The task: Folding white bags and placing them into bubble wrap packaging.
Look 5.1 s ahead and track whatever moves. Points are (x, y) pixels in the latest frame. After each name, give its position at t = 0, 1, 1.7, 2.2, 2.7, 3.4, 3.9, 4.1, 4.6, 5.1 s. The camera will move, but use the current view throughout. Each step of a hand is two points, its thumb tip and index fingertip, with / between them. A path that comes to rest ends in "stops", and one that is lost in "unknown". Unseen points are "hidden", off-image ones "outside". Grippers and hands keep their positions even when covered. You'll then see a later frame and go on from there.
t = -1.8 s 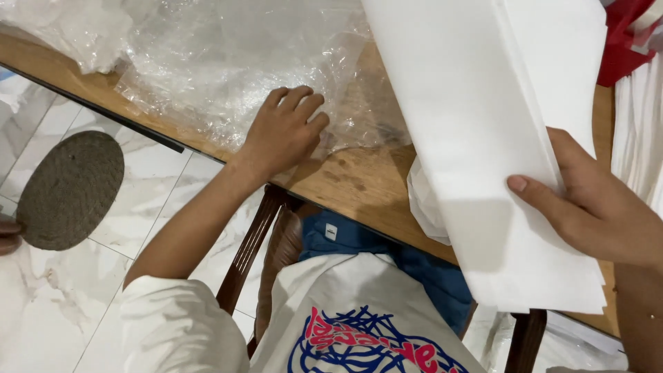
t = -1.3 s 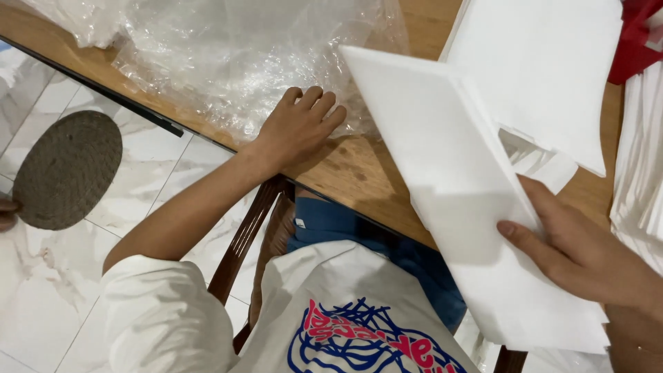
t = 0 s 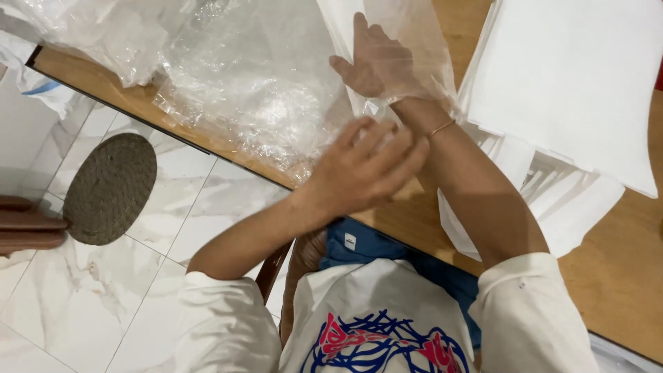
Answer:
bundle of white fabric bags: (357, 36) (340, 65) (327, 50) (328, 54) (327, 39) (344, 40) stops
bundle of white fabric bags: (565, 73) (565, 73) (565, 73) (565, 73) (565, 73) (565, 73) (582, 63) (581, 74) (619, 101) outside
clear plastic packaging bag: (363, 57) (344, 76) (332, 72) (337, 70) (336, 58) (340, 62) stops
left hand: (426, 168)/(425, 136) (299, 138)/(275, 104) (258, 115)/(243, 91) (343, 152)/(349, 138) (347, 148)/(353, 140) (554, 170)/(583, 116) (508, 165)/(547, 116) (504, 139)/(537, 116) (603, 56)/(634, 45) (643, 39)/outside
right hand: (331, 57)/(359, 25) (375, 89)/(404, 63) (384, 65)/(385, 41) (331, 121)/(330, 82) (322, 125)/(324, 81) (652, 146)/(650, 117) outside outside outside outside

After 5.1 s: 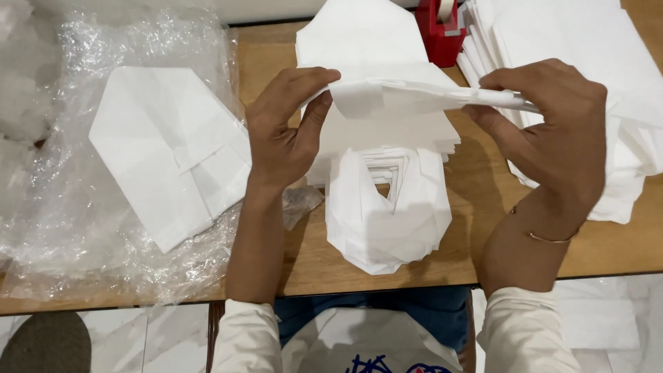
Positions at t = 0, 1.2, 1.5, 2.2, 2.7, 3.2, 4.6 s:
bundle of white fabric bags: (414, 98) (421, 79) (417, 63) (370, 42) (395, 83) (403, 84) (426, 98)
left hand: (325, 89)/(333, 74) (334, 95)/(316, 73) (368, 101)/(303, 62) (387, 109)/(426, 85) (362, 128)/(407, 107) (394, 133)/(391, 83) (320, 84)/(307, 81)
right hand: (466, 100)/(486, 85) (488, 71)/(507, 51) (492, 68)/(500, 54) (488, 50)/(522, 25) (537, 8)/(495, 16) (469, 69)/(478, 25) (532, 85)/(571, 69)

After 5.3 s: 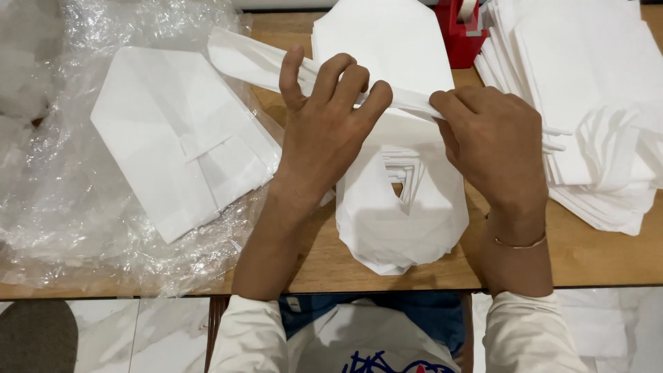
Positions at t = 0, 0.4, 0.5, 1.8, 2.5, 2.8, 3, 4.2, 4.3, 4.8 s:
bundle of white fabric bags: (394, 98) (398, 90) (398, 88) (373, 244) (308, 263) (254, 218) (193, 164) (203, 159) (200, 156) (197, 141)
clear plastic packaging bag: (189, 155) (189, 155) (189, 155) (165, 179) (139, 196) (118, 212) (95, 222) (30, 271) stops
left hand: (343, 78)/(370, 99) (322, 76)/(333, 74) (324, 76)/(332, 74) (186, 202)/(191, 195) (153, 157)/(171, 159) (176, 163)/(193, 160) (203, 182)/(212, 177) (266, 227)/(253, 202) (262, 229)/(249, 204) (272, 224)/(238, 189)
right hand: (450, 106)/(445, 108) (472, 101)/(465, 98) (468, 100)/(463, 96) (425, 273)/(392, 203) (365, 309)/(324, 248) (281, 240)/(247, 220) (220, 203)/(226, 197) (242, 189)/(242, 157) (249, 211)/(245, 173) (262, 222)/(248, 177)

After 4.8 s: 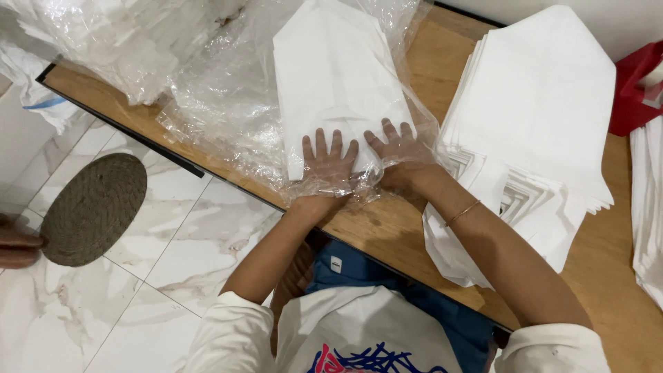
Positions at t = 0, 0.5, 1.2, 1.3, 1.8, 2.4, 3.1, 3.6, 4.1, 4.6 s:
bundle of white fabric bags: (340, 88) (338, 77) (325, 74) (326, 74) (326, 72) (336, 75) stops
bundle of white fabric bags: (537, 98) (537, 98) (537, 98) (537, 98) (537, 98) (537, 98) (537, 98) (537, 108) (546, 108) (589, 128)
left hand: (367, 185)/(352, 143) (355, 155)/(341, 132) (317, 151)/(293, 115) (320, 150)/(295, 117) (334, 142)/(308, 110) (373, 242)/(369, 200) (509, 168)/(504, 144) (465, 162)/(497, 147) (506, 126)/(531, 120) (577, 69)/(610, 57)
right hand: (365, 178)/(369, 136) (402, 111)/(380, 110) (332, 157)/(346, 116) (331, 156)/(335, 117) (419, 161)/(402, 112) (371, 231)/(358, 199) (563, 191)/(574, 174) (605, 190)/(593, 180) (631, 190)/(619, 171) outside

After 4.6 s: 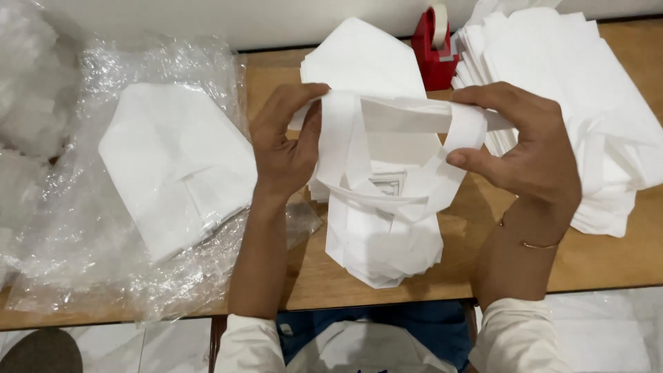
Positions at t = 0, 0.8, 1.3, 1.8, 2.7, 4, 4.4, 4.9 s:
bundle of white fabric bags: (394, 114) (389, 115) (383, 114) (402, 80) (394, 121) (405, 123) (418, 124) (422, 120)
left hand: (314, 102)/(322, 87) (346, 124)/(329, 102) (333, 109)/(321, 92) (408, 138)/(434, 121) (396, 168)/(410, 141) (387, 137)/(383, 127) (367, 132)/(354, 114) (334, 112)/(322, 112)
right hand: (448, 149)/(458, 94) (446, 106)/(456, 106) (441, 127)/(428, 114) (449, 96)/(485, 70) (471, 87)/(486, 35) (451, 131)/(469, 113) (490, 122)/(527, 112) (517, 110)/(574, 84)

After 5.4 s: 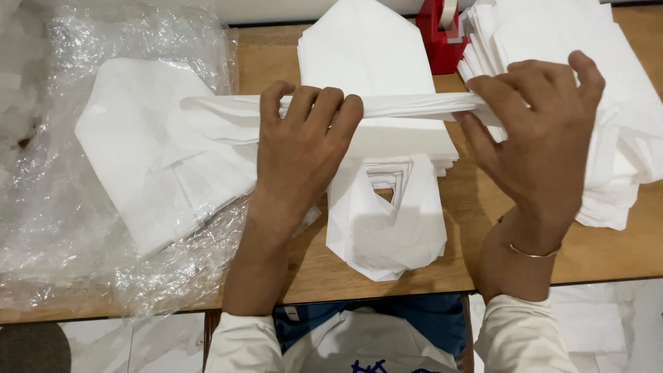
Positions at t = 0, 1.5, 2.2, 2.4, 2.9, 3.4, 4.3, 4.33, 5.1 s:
bundle of white fabric bags: (383, 107) (336, 148) (322, 234) (343, 262) (289, 271) (192, 208) (165, 178) (163, 178) (154, 163)
clear plastic packaging bag: (171, 172) (171, 172) (161, 184) (164, 165) (176, 163) (146, 180) (174, 175) stops
left hand: (320, 97)/(341, 112) (282, 127)/(274, 114) (190, 234)/(187, 231) (155, 195)/(155, 195) (126, 151)/(122, 156) (114, 201)/(128, 197) (244, 251)/(224, 220) (243, 249)/(222, 218) (223, 227)/(196, 202)
right hand: (460, 103)/(478, 86) (404, 157)/(394, 129) (379, 240)/(357, 202) (421, 293)/(390, 247) (364, 305)/(325, 250) (196, 220)/(195, 221) (220, 205)/(223, 171) (218, 207)/(221, 174) (243, 229)/(223, 184)

